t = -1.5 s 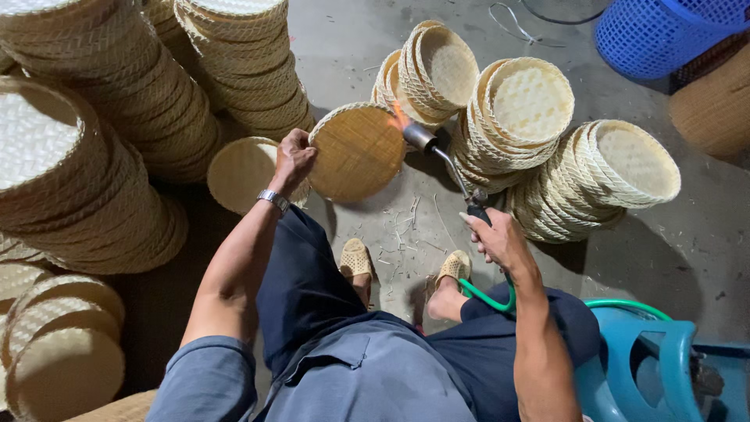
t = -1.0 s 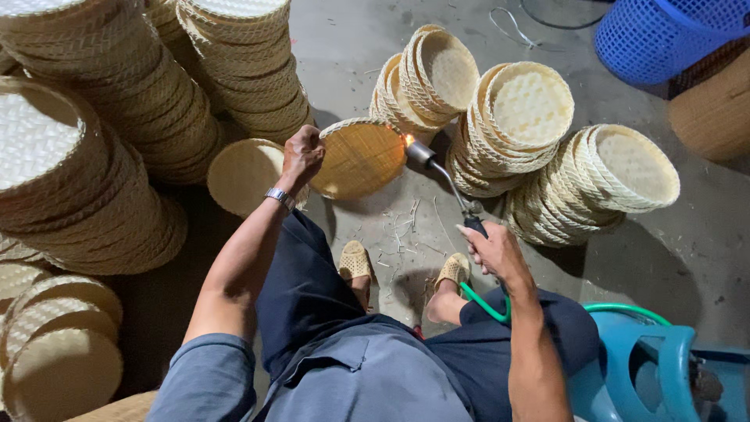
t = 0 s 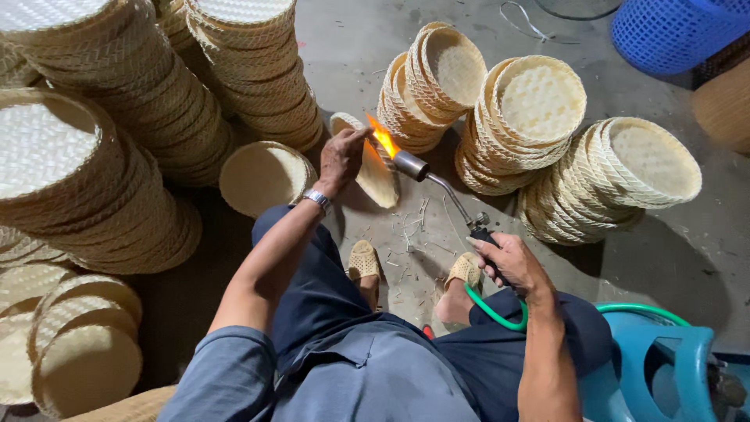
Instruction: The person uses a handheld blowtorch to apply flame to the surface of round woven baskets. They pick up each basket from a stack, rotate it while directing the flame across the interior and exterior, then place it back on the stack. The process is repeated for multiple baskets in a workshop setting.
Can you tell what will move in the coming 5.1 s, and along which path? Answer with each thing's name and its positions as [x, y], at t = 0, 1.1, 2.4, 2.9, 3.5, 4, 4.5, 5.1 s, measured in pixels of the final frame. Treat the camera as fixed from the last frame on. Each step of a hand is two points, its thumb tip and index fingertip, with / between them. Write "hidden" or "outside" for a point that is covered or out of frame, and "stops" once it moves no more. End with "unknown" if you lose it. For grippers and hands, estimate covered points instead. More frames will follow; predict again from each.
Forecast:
gas blowtorch: [450, 193] [444, 178] [424, 203] [441, 185] [451, 179] [454, 195] [461, 155] [477, 169]
round woven basket: [364, 161] [372, 168] [336, 130] [336, 124] [341, 130] [349, 133] [368, 152] [324, 126]
left hand: [361, 142]/[371, 130] [328, 151]/[337, 148] [292, 149]/[297, 137] [281, 144]/[288, 130] [278, 136]/[286, 125] [289, 130]/[298, 121] [319, 136]/[329, 129] [303, 121]/[312, 115]
right hand: [474, 240]/[481, 259] [460, 226]/[468, 244] [448, 247]/[458, 259] [465, 235]/[475, 250] [476, 228]/[488, 247] [477, 239]/[487, 257] [482, 205]/[490, 224] [493, 219]/[497, 234]

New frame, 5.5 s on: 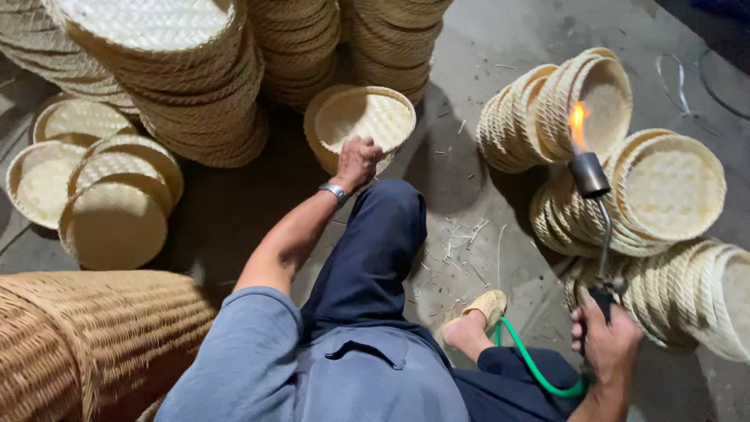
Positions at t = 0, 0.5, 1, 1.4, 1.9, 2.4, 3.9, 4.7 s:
gas blowtorch: [605, 240] [613, 236] [608, 228] [606, 219] [732, 225] outside [725, 255] [508, 203]
round woven basket: [364, 122] [345, 119] [362, 115] stops
round woven basket: [671, 188] [671, 188] [671, 188] [671, 188] [671, 188] [671, 188] [619, 103] [471, 60]
left hand: [375, 156]/[376, 161] [359, 168]/[362, 165] [343, 158]/[331, 164] [343, 153]/[343, 164] [354, 129]/[331, 114] [537, 182]/[548, 174] [546, 143]/[539, 137] [437, 128]/[425, 124]
right hand: [586, 297]/[579, 311] [588, 301]/[579, 318] [581, 295]/[574, 305] [581, 284]/[574, 295] [658, 269]/[650, 278] [680, 272]/[671, 280] [663, 289]/[650, 297] [511, 260]/[517, 258]

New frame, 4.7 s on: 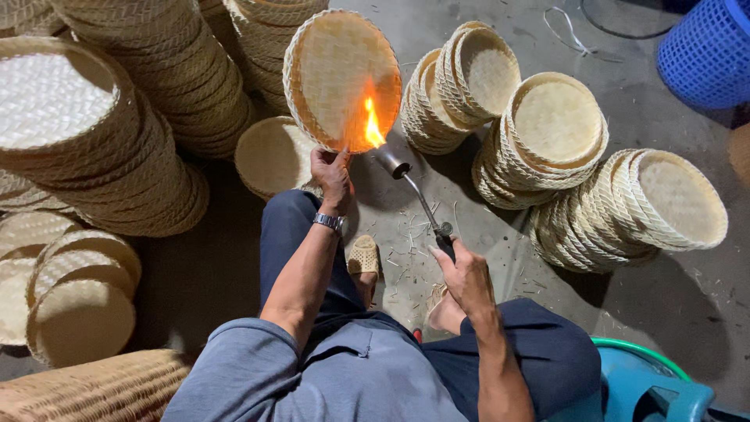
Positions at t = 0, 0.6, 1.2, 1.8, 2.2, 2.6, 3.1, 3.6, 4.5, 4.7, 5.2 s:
gas blowtorch: [418, 197] [452, 185] [464, 185] [477, 183] [478, 184] [476, 185] [464, 197] [469, 152] [463, 157] [425, 155] [488, 183]
round woven basket: [342, 82] [358, 86] [372, 96] [381, 110] [380, 115] [379, 123] [382, 119] [398, 139] [398, 138] [405, 139] [399, 134]
left hand: [345, 148]/[334, 148] [351, 153]/[340, 148] [345, 151]/[340, 140] [335, 142]/[334, 126] [327, 135]/[329, 119] [328, 130]/[330, 115] [332, 127]/[333, 115] [351, 142]/[352, 131] [356, 149]/[356, 137] [362, 153]/[359, 141] [362, 171]/[358, 167]
right hand: [437, 249]/[445, 245] [456, 237]/[468, 237] [473, 237]/[486, 238] [482, 235]/[495, 234] [482, 235]/[494, 232] [481, 233]/[494, 238] [471, 249]/[481, 257] [471, 210]/[481, 226] [458, 215]/[467, 227] [440, 218]/[448, 222] [469, 240]/[468, 253]

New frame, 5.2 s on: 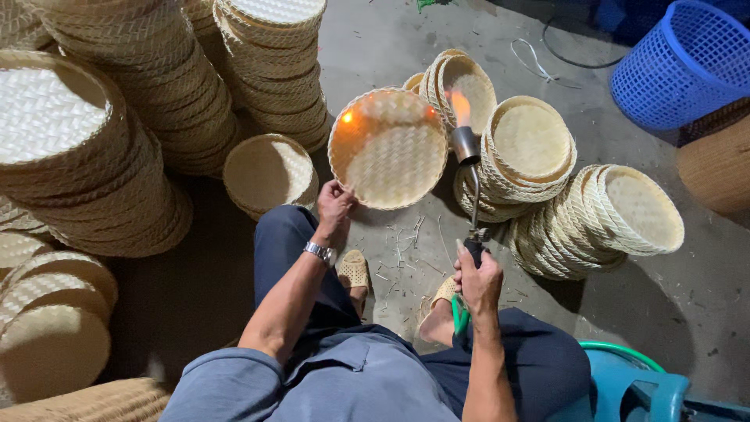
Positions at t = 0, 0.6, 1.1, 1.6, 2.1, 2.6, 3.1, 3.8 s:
gas blowtorch: [475, 191] [508, 168] [512, 177] [513, 194] [424, 209] [435, 189] [426, 222] [457, 197]
round woven basket: [388, 148] [421, 184] [432, 239] [419, 213] [412, 179] [411, 175] [370, 113] [372, 125]
left hand: [351, 184]/[347, 180] [390, 234]/[388, 222] [406, 193]/[407, 163] [394, 182]/[397, 174] [371, 183]/[370, 175] [366, 186]/[364, 179] [333, 154]/[327, 147] [333, 162]/[327, 155]
right hand: [460, 245]/[459, 258] [463, 223]/[474, 224] [486, 245]/[494, 241] [502, 243]/[500, 256] [446, 258]/[456, 258] [447, 242]/[458, 249] [446, 269]/[460, 273] [466, 250]/[479, 256]

